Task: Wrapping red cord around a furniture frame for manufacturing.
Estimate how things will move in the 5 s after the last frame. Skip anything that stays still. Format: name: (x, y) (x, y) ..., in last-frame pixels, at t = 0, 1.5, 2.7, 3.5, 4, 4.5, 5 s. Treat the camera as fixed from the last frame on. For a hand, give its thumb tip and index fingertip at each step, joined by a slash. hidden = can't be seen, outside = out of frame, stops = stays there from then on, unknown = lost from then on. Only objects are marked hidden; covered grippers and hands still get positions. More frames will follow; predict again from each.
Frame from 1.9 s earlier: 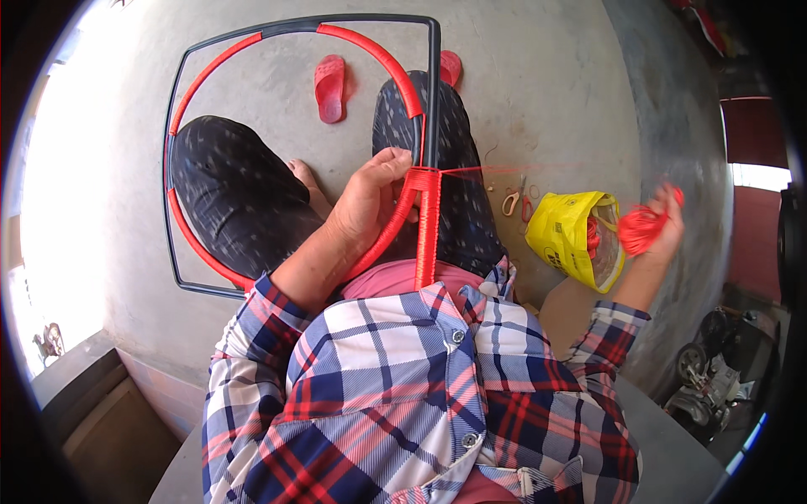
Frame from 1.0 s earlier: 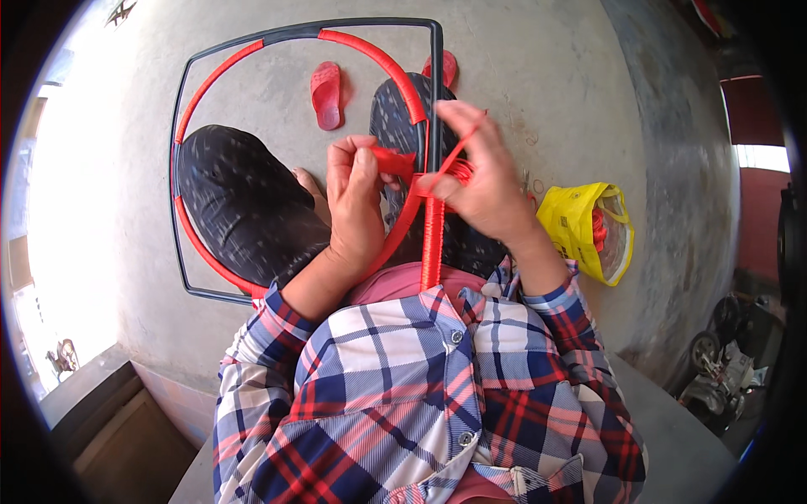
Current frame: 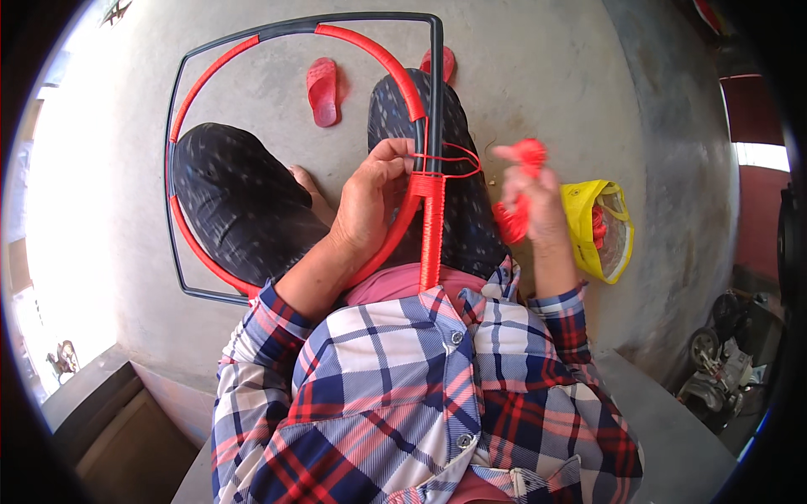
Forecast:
bundle of red cord: (520, 192) (531, 218) (626, 213) (526, 220) (464, 163) (417, 159) (624, 189)
left hand: (399, 161)/(419, 145) (408, 169)/(404, 164) (408, 165)/(416, 151) (415, 173)/(414, 167) (384, 141)/(417, 153) (400, 168)/(414, 151) (392, 139)/(410, 136)
right hand: (516, 170)/(501, 153) (519, 202)/(520, 204) (661, 209)/(656, 190) (540, 204)/(542, 187) (473, 174)/(463, 148) (421, 178)/(407, 140) (647, 168)/(640, 158)

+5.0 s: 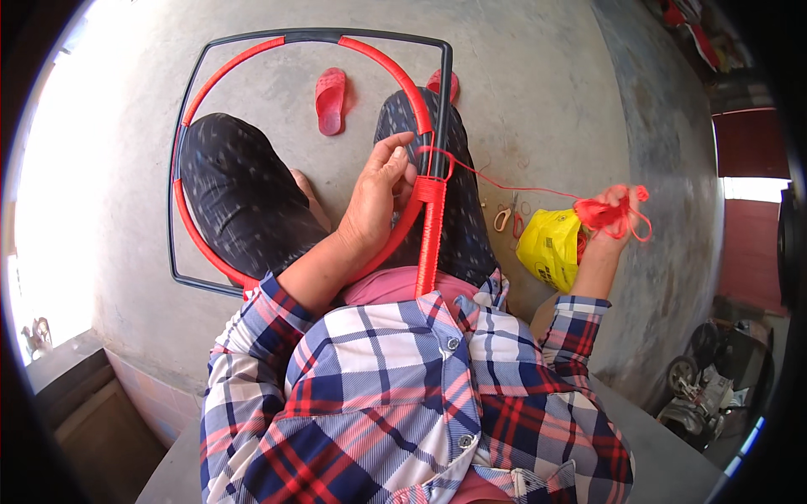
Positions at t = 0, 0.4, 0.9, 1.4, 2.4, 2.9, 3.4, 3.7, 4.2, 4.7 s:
bundle of red cord: (609, 212) (504, 206) (503, 240) (411, 165) (587, 215) (500, 202) (459, 183) (430, 162) (586, 188) (494, 201)
left hand: (402, 150)/(416, 150) (406, 165)/(417, 166) (413, 180)/(413, 176) (392, 153)/(402, 149) (420, 170)/(429, 158) (424, 183)/(421, 177) (399, 149)/(429, 167) (392, 160)/(408, 157) (402, 154)/(415, 156) (417, 173)/(424, 172)
right hand: (631, 193)/(626, 184) (495, 186)/(499, 194) (493, 221)/(498, 225) (429, 170)/(428, 142) (601, 186)/(601, 180) (487, 198)/(488, 185) (456, 190)/(450, 169) (463, 166)/(465, 138) (621, 166)/(610, 151) (481, 179)/(484, 193)

